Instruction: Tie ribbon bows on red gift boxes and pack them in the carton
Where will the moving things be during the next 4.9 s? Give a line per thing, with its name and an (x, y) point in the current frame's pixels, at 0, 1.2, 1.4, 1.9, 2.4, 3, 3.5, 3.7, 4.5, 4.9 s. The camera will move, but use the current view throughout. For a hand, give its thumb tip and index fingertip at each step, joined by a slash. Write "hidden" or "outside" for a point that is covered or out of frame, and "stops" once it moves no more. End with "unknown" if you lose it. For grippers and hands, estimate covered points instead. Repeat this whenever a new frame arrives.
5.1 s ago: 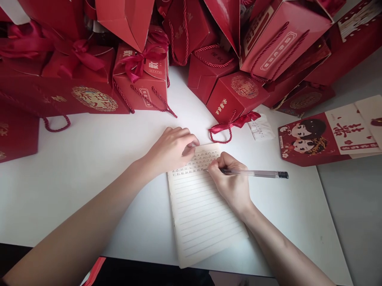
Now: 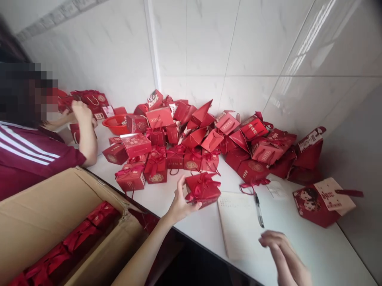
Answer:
square red gift box with ribbon: (202, 191) (203, 216) (194, 218) (207, 216) (208, 220) (213, 218) (208, 216) (208, 216) (207, 213) (206, 211)
left hand: (199, 201)/(183, 174) (183, 215)/(177, 226) (172, 211)/(165, 221) (149, 183)/(150, 189) (202, 162)/(216, 157) (212, 213)/(210, 213) (207, 211)/(207, 210) (205, 210)/(206, 210) (203, 203)/(204, 206) (200, 202)/(202, 204)

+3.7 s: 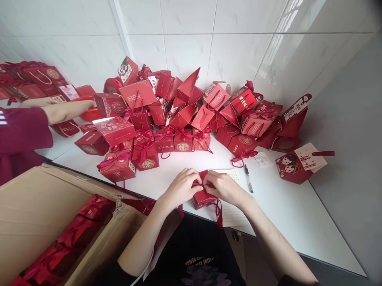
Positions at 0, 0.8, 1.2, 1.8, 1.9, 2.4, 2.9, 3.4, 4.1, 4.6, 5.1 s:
left hand: (201, 187)/(202, 187) (198, 181)/(200, 184) (195, 181)/(197, 182) (197, 184)/(199, 186) (195, 183)/(197, 185) (195, 184)/(197, 182) (180, 169)/(176, 180) (181, 175)/(175, 188) (145, 152)/(148, 160) (154, 158)/(156, 168) (163, 163)/(162, 171)
right hand: (207, 185)/(207, 188) (207, 183)/(206, 185) (204, 184)/(204, 185) (211, 183)/(216, 187) (217, 178)/(222, 184) (279, 176)/(271, 184) (283, 184)/(282, 180) (350, 198)/(335, 203) (276, 174)/(261, 174) (211, 188)/(212, 187) (226, 190)/(224, 191)

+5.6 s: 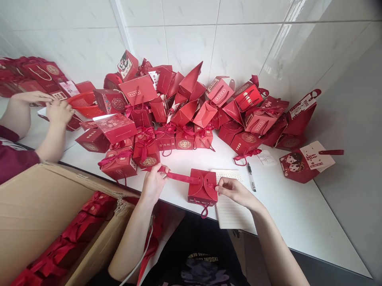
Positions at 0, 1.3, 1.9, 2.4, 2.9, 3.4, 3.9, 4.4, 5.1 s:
square red gift box with ribbon: (202, 188) (203, 193) (202, 195) (203, 197) (203, 196) (205, 195) (205, 194) (205, 190) (203, 186)
left hand: (163, 163)/(162, 170) (179, 131)/(183, 140) (203, 143)/(205, 141) (211, 138)/(213, 138) (204, 130)/(204, 134) (216, 143)/(213, 146) (208, 150)/(212, 151) (174, 154)/(175, 157) (154, 172)/(151, 177)
right hand: (214, 188)/(222, 193) (265, 156)/(248, 150) (214, 140)/(215, 139) (208, 140)/(213, 136) (212, 147)/(219, 140) (206, 165)/(214, 158) (213, 159)/(211, 153) (240, 156)/(247, 153) (265, 182)/(273, 182)

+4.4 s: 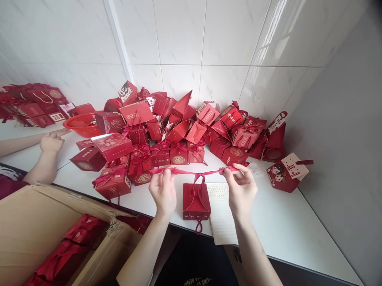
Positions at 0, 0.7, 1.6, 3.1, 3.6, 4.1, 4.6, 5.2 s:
left hand: (168, 169)/(169, 172) (149, 187)/(146, 194) (179, 192)/(179, 198) (183, 195)/(177, 204) (184, 196)/(178, 205) (185, 195)/(178, 202) (185, 193)/(179, 203) (184, 195)/(180, 205)
right hand: (226, 168)/(231, 165) (253, 193)/(260, 192) (210, 192)/(210, 196) (213, 196)/(219, 201) (212, 198)/(214, 199) (213, 193)/(210, 192) (211, 188)/(215, 199) (212, 196)/(215, 205)

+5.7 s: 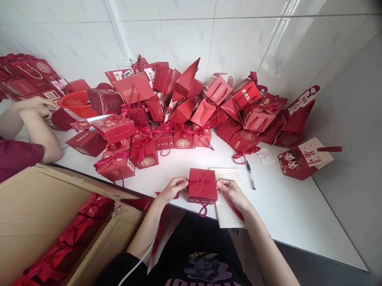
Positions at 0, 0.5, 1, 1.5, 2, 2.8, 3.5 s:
square red gift box with ribbon: (202, 186) (191, 190) (191, 192) (191, 191) (193, 188) (194, 192) (194, 192)
left hand: (189, 182)/(184, 191) (176, 188)/(170, 197) (176, 190)/(170, 200) (179, 190)/(178, 200) (180, 188)/(180, 200) (182, 191)/(177, 202) (180, 191)/(175, 202)
right hand: (216, 182)/(218, 191) (205, 182)/(210, 190) (206, 184)/(213, 194) (200, 186)/(209, 195) (202, 182)/(210, 193) (202, 187)/(210, 197) (203, 185)/(211, 197)

